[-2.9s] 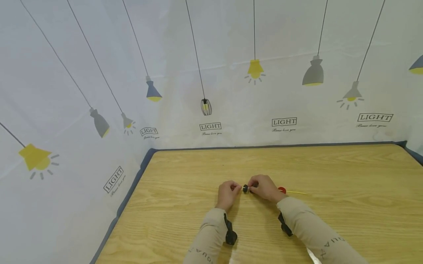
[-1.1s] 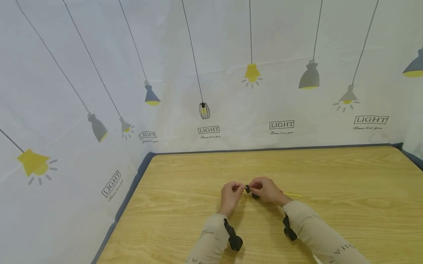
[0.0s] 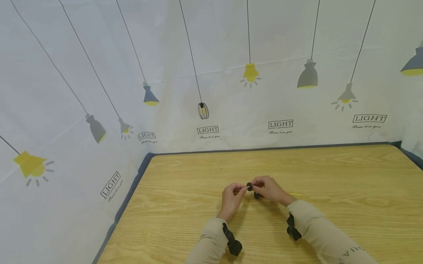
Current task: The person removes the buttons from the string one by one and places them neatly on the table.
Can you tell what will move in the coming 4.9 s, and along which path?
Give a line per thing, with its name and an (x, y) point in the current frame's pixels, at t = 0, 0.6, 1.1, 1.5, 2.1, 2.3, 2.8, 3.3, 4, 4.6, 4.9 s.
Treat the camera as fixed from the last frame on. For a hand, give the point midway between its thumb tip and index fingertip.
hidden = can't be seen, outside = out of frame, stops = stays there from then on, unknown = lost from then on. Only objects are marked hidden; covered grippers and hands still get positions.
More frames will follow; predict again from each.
black button: (249, 186) (249, 187) (248, 187) (246, 189) (239, 190) (238, 191) (231, 190) stops
left hand: (245, 185) (248, 183) (248, 184) (247, 185) (241, 188) (238, 189) (234, 188) (233, 189) (233, 188) (239, 186) (249, 187)
right hand: (248, 185) (249, 185) (249, 185) (251, 184) (252, 185) (254, 186) stops

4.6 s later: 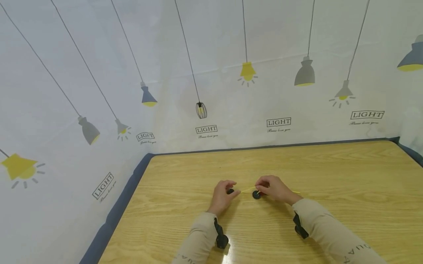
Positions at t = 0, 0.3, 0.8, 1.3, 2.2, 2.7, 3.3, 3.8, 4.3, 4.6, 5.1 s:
left hand: (238, 185) (248, 185) (253, 186) (251, 183) (243, 186) (250, 187) stops

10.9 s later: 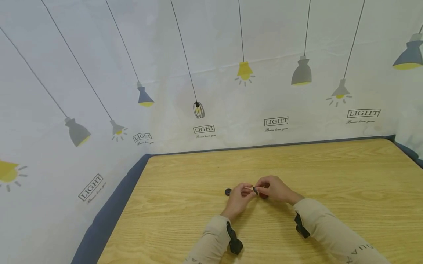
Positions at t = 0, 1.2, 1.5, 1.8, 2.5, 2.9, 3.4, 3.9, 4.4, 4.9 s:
black button: (255, 190) (251, 189) (244, 187) (236, 186) (221, 187) (216, 188) (219, 190) stops
yellow string: (252, 187) (256, 186) (253, 187) (251, 187) (249, 188) (249, 194) stops
left hand: (253, 186) (250, 185) (244, 183) (237, 183) (223, 185) (218, 184) (221, 188) (222, 189) (222, 188) (228, 187)

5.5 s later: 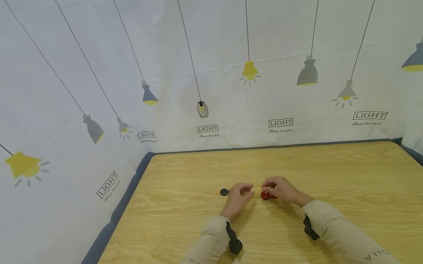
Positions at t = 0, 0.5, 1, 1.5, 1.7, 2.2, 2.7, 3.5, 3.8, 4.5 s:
yellow string: (258, 188) (260, 190) (260, 190) (259, 190) (257, 191) (261, 205) stops

